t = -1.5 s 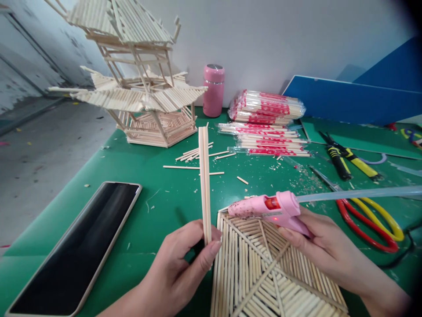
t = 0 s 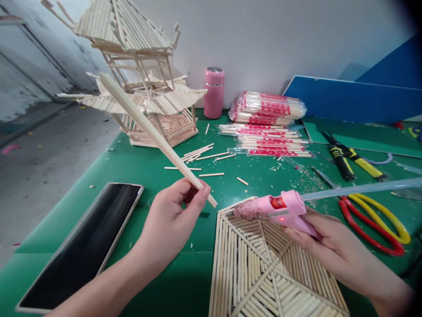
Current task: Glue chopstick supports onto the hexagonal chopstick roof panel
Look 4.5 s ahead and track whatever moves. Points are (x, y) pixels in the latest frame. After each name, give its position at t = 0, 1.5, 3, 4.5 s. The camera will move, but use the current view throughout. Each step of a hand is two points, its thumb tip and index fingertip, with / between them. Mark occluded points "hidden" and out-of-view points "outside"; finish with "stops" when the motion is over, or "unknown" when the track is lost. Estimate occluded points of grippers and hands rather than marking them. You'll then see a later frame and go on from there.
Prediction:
pink hot glue gun: (280, 208) (291, 200) (292, 191) (305, 176)
bundle of bare wooden chopsticks: (158, 141) (193, 161) (207, 168) (226, 175)
left hand: (208, 192)/(210, 195) (222, 207)/(224, 210) (226, 209)/(228, 213) (223, 212)/(229, 217)
right hand: (289, 236)/(277, 228) (298, 229)/(287, 220) (304, 215)/(290, 195) (215, 200)/(217, 209)

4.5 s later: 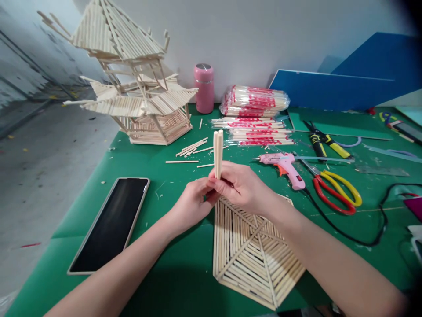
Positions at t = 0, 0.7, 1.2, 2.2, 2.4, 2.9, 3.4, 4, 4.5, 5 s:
bundle of bare wooden chopsticks: (218, 164) (219, 160) (222, 162) (213, 172) (211, 172) (217, 172) (221, 173) (223, 174) (222, 172) (221, 170)
right hand: (211, 182)/(212, 189) (212, 180)/(214, 188) (213, 179)/(215, 186) (255, 185)/(246, 180) (255, 185)/(246, 180) (255, 185)/(246, 179) (228, 193)/(222, 180) (220, 195)/(209, 192) (223, 195)/(212, 189) (239, 180)/(225, 175)

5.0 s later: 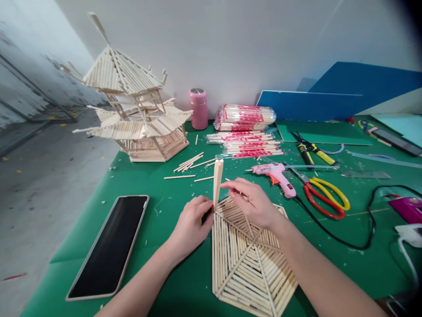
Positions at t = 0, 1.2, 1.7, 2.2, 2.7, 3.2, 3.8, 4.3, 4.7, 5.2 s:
bundle of bare wooden chopsticks: (217, 184) (219, 185) (219, 184) (216, 182) (214, 180) (217, 184) (219, 180) (225, 178) (229, 178) (239, 178)
left hand: (213, 212)/(221, 212) (215, 211)/(221, 212) (211, 214)/(223, 211) (204, 214)/(220, 204) (209, 216)/(221, 209) (205, 216)/(211, 215) (207, 213)/(211, 214) (211, 216)/(217, 215) (218, 214)/(217, 202) (220, 213)/(224, 215)
right hand: (234, 193)/(221, 188) (243, 189)/(243, 195) (240, 195)/(227, 188) (246, 196)/(237, 190) (212, 208)/(206, 199) (213, 207)/(206, 206) (216, 206)/(208, 202) (217, 206)/(210, 201) (219, 205)/(211, 201) (223, 206)/(215, 202)

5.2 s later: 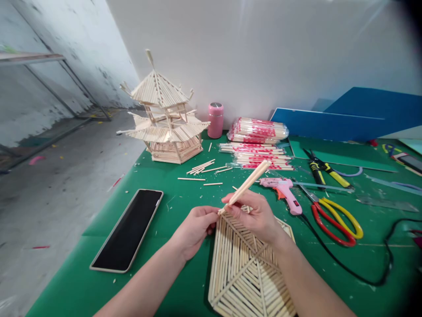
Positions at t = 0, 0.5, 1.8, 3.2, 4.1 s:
bundle of bare wooden chopsticks: (245, 187) (248, 188) (244, 189) (237, 187) (224, 186)
left hand: (225, 216)/(228, 219) (221, 211)/(221, 218) (224, 210)/(221, 219) (219, 207)/(222, 216) (219, 217)/(227, 209)
right hand: (228, 209)/(222, 205) (227, 212)/(221, 209) (225, 213)/(219, 211) (223, 211)/(217, 207) (263, 199)/(254, 192)

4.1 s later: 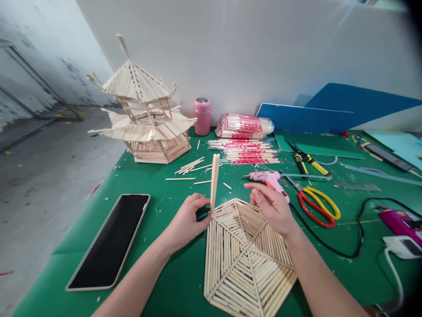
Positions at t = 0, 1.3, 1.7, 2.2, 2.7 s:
bundle of bare wooden chopsticks: (214, 183) (204, 181) (203, 182) (207, 183) (209, 183)
left hand: (212, 215)/(219, 207) (215, 212)/(216, 215) (215, 212)/(215, 215) (213, 216)/(216, 212) (211, 219)/(215, 216)
right hand: (253, 193)/(245, 187) (255, 195)/(245, 193) (254, 194)/(245, 193) (258, 193)/(249, 190) (286, 270)/(291, 232)

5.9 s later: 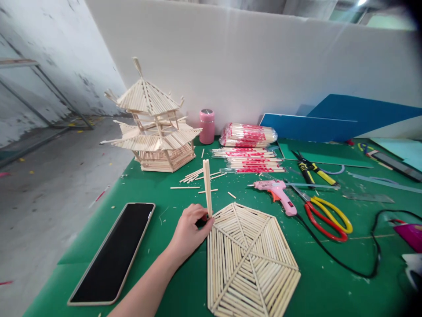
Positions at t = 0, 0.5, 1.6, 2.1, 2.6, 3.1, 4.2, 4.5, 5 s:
chopstick pair in red-printed wrapper: hidden hidden hidden hidden hidden hidden (259, 220) (215, 226) (147, 230)
chopstick pair in red-printed wrapper: hidden hidden hidden hidden hidden hidden (275, 242) (313, 144) (243, 163)
left hand: (213, 218)/(212, 224) (214, 218)/(214, 225) (199, 209)/(203, 208) (195, 205)/(192, 217) (194, 204)/(195, 207) (191, 204)/(193, 206) (254, 255)/(257, 275) (213, 264)/(217, 262) (164, 263)/(170, 255)

